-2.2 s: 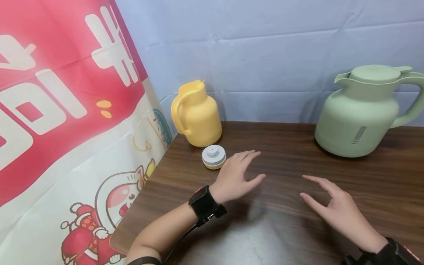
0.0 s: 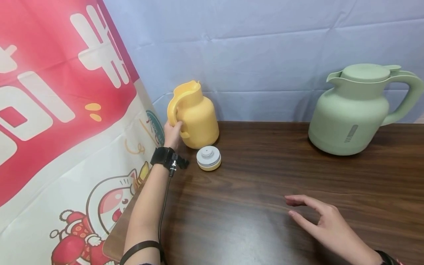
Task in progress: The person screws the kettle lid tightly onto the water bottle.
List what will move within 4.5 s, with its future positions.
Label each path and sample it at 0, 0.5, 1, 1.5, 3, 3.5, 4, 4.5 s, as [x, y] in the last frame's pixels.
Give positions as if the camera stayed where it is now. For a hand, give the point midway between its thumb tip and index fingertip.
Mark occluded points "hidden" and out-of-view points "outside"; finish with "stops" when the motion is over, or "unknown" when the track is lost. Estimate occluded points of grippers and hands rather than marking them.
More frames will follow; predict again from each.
yellow thermos jug: [197, 119] [209, 120] [226, 125] [242, 133] [285, 163] [289, 167] [294, 173] [293, 173]
left hand: [186, 120] [197, 122] [214, 125] [230, 134] [275, 180] [288, 210] [270, 156] [281, 127]
right hand: [290, 205] [289, 204] [290, 198] [292, 191] [298, 187] [303, 188] [310, 189] [317, 189]

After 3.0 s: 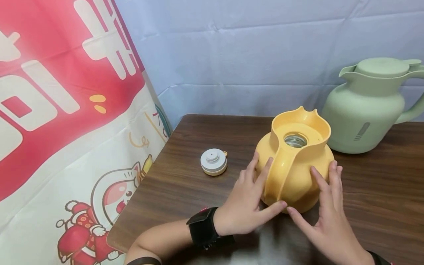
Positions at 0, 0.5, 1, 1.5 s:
yellow thermos jug: [295, 163] [299, 169] [304, 175] [302, 173]
left hand: [283, 180] [295, 212] [279, 156] [291, 126]
right hand: [307, 190] [313, 191] [320, 192] [327, 192]

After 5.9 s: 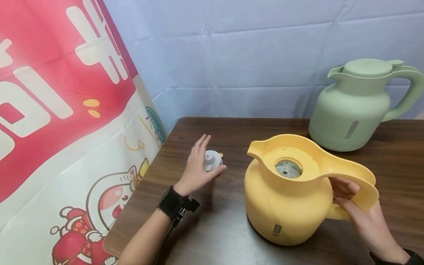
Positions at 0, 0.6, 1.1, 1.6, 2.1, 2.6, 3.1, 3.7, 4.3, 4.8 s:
yellow and white screw lid: [212, 160] [212, 161] [212, 163] [218, 157] [223, 146] [226, 132] [235, 117] [276, 119] [297, 141] [302, 150]
left hand: [223, 150] [216, 157] [213, 159] [220, 152] [224, 141] [226, 133] [232, 115] [275, 115] [309, 146] [320, 158]

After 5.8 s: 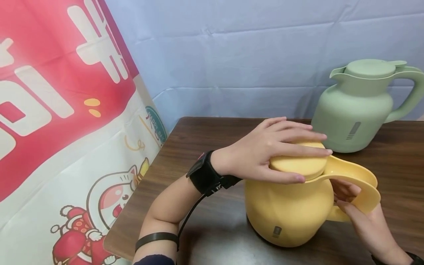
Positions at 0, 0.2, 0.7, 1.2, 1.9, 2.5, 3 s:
left hand: [321, 168] [317, 167] [315, 172] [316, 168] [304, 171] [302, 177] [282, 168]

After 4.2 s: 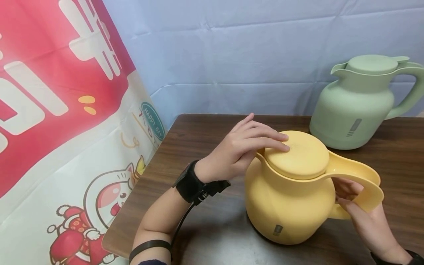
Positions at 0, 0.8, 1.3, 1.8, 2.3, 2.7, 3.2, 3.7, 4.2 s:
left hand: [275, 144] [304, 162] [308, 163] [305, 159] [310, 165] [306, 165] [303, 159] stops

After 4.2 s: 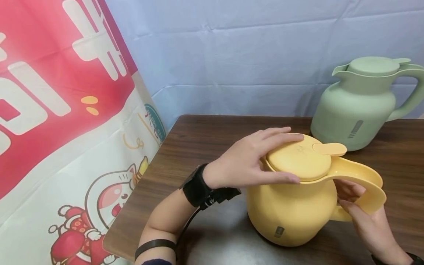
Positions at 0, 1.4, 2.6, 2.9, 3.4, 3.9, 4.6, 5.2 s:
yellow thermos jug: [293, 194] [292, 194] [293, 194] [293, 194] [290, 180] [285, 151] [276, 120] hidden
yellow and white screw lid: [299, 158] [299, 157] [299, 157] [299, 157] [295, 142] [289, 114] [277, 84] hidden
left hand: [304, 158] [308, 157] [282, 225] [283, 228] [286, 211] [283, 176] [276, 137] unknown
right hand: [341, 187] [342, 188] [326, 225] [305, 231] [305, 209] [301, 170] [288, 131] unknown

